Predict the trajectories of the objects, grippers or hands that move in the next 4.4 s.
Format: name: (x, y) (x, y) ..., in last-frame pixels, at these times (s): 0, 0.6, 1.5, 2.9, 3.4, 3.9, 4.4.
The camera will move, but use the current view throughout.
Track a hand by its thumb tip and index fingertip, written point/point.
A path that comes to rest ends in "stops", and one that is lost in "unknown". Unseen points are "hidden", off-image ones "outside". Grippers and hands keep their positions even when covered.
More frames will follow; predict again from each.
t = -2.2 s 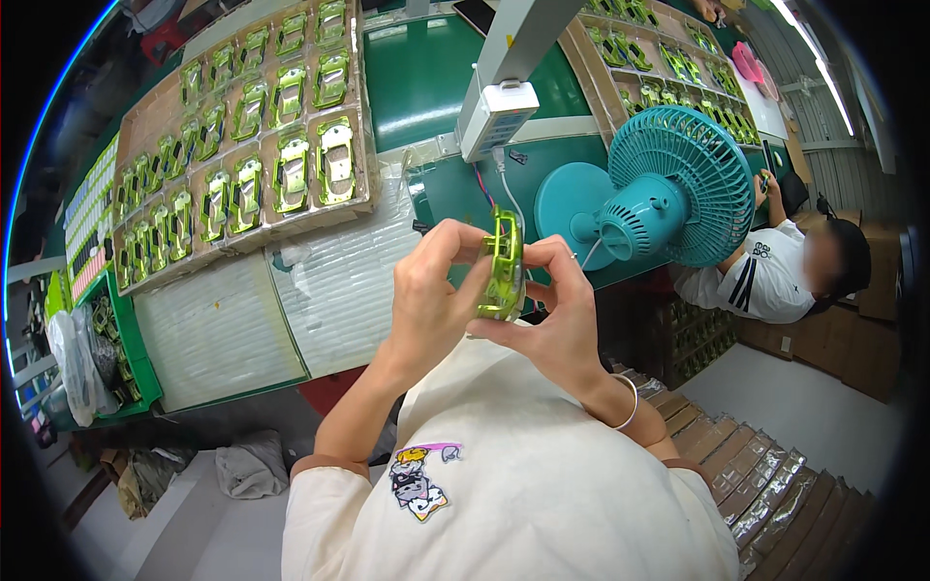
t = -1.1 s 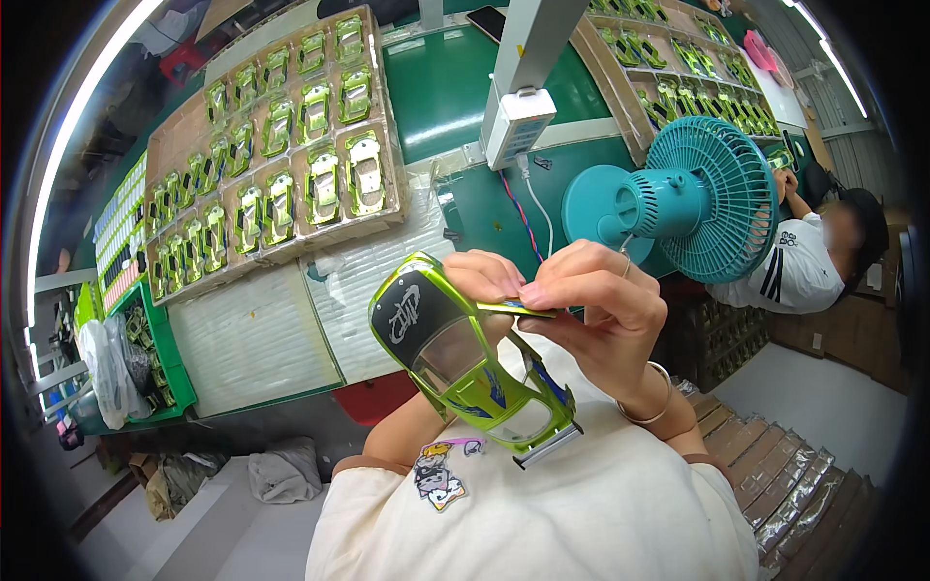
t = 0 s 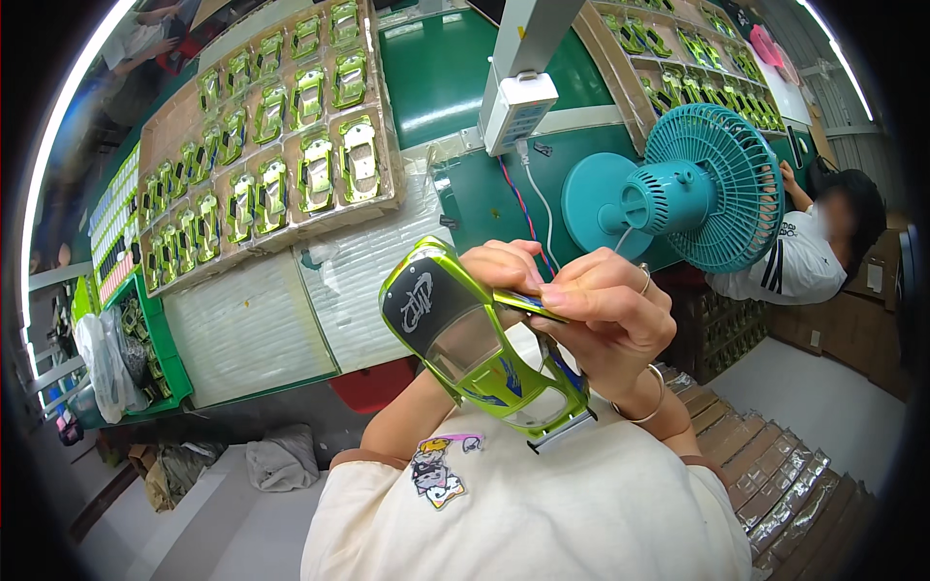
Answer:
green toy car shell: (480, 346) (536, 269) (619, 278) (591, 354) (593, 359) (585, 349) (583, 353)
small black plastic part: (542, 148) (542, 148) (542, 167) (611, 387) (613, 388) (601, 375) (604, 386)
left hand: (533, 318)/(512, 282) (515, 272)/(508, 248) (525, 178)/(529, 171) (550, 389)/(574, 372) (562, 394)/(587, 382) (555, 373)/(581, 355) (554, 385)/(580, 368)
right hand: (524, 319)/(548, 300) (509, 329)/(518, 245) (610, 318)/(618, 239) (567, 400)/(610, 333) (574, 406)/(610, 330) (558, 393)/(590, 316) (567, 388)/(599, 321)

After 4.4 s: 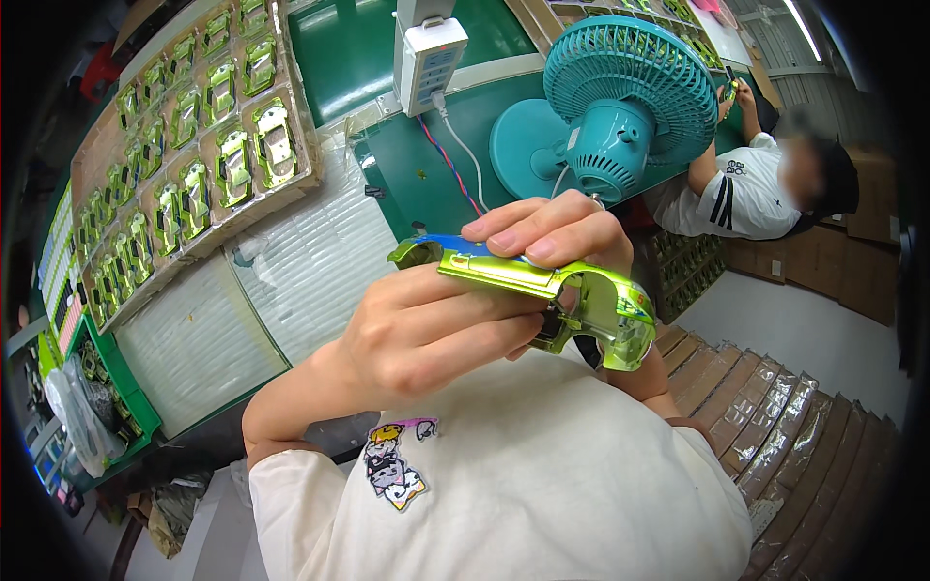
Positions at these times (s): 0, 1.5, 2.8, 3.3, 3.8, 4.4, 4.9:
green toy car shell: (523, 293) (583, 263) (603, 287) (635, 270) (701, 190) (760, 136) outside
left hand: (500, 337)/(524, 312) (528, 325)/(533, 213) (555, 324)/(567, 236) (585, 306)/(595, 210) (680, 240)/(681, 139) (758, 176)/(748, 102) (648, 41)/outside
right hand: (512, 336)/(533, 249) (637, 195)/(555, 112) (554, 268)/(584, 242) (595, 242)/(614, 219) (745, 189)/(679, 109) (792, 185)/(737, 89) outside

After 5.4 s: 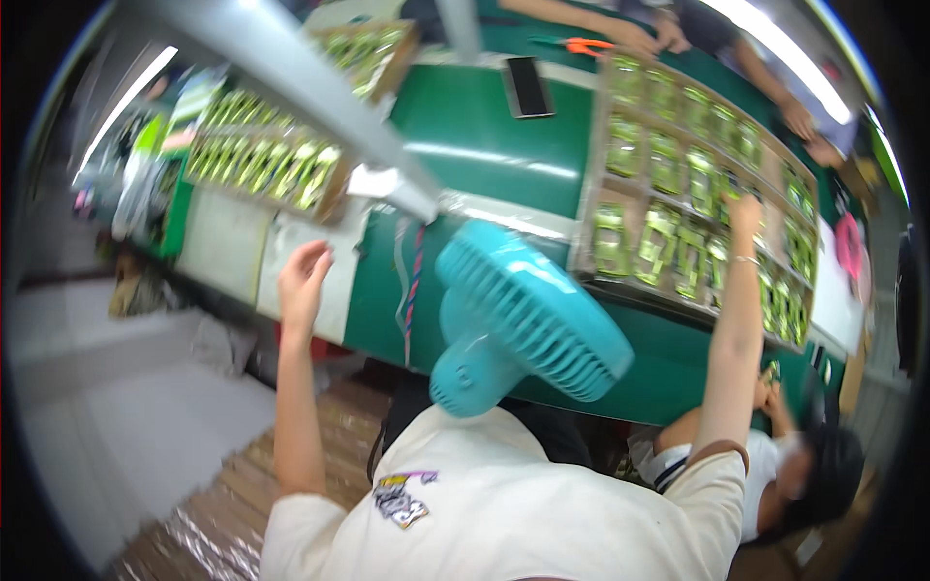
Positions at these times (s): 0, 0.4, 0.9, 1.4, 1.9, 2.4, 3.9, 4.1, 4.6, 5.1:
green toy car shell: (731, 193) (734, 170) (786, 404) (291, 387) (295, 351) (313, 331) (261, 291) (244, 319) (234, 341) (249, 350)
small black plastic part: (355, 258) (356, 257) (355, 246) (294, 406) (291, 327) (330, 308) hidden hidden hidden hidden
left hand: (325, 262)/(322, 249) (351, 262)/(353, 255) (341, 256)/(343, 246) (272, 385)/(268, 377) (262, 322)/(245, 314) (296, 309)/(283, 299) (281, 287)/(269, 267) (255, 298)/(253, 281) (238, 348)/(242, 315) (261, 354)/(263, 328)
right hand: (714, 188)/(736, 200) (723, 183)/(749, 190) (776, 447)/(805, 372) (264, 401)/(250, 376) (251, 380)/(290, 312) (258, 347)/(326, 301) (273, 359)/(280, 320) (261, 341)/(271, 304) (261, 339)/(249, 332) (275, 353)/(263, 347)

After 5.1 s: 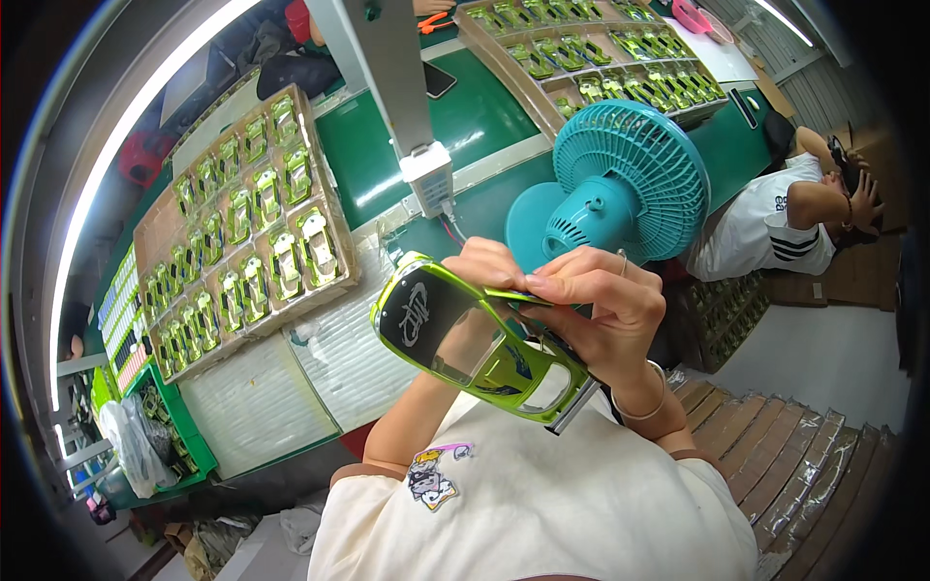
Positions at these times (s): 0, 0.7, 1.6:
green toy car shell: (480, 346) (579, 281) (615, 268)
left hand: (518, 308)/(495, 285) (604, 251)/(602, 225) (634, 235)/(633, 221)
right hand: (519, 307)/(527, 285) (613, 252)/(637, 239) (636, 241)/(648, 229)

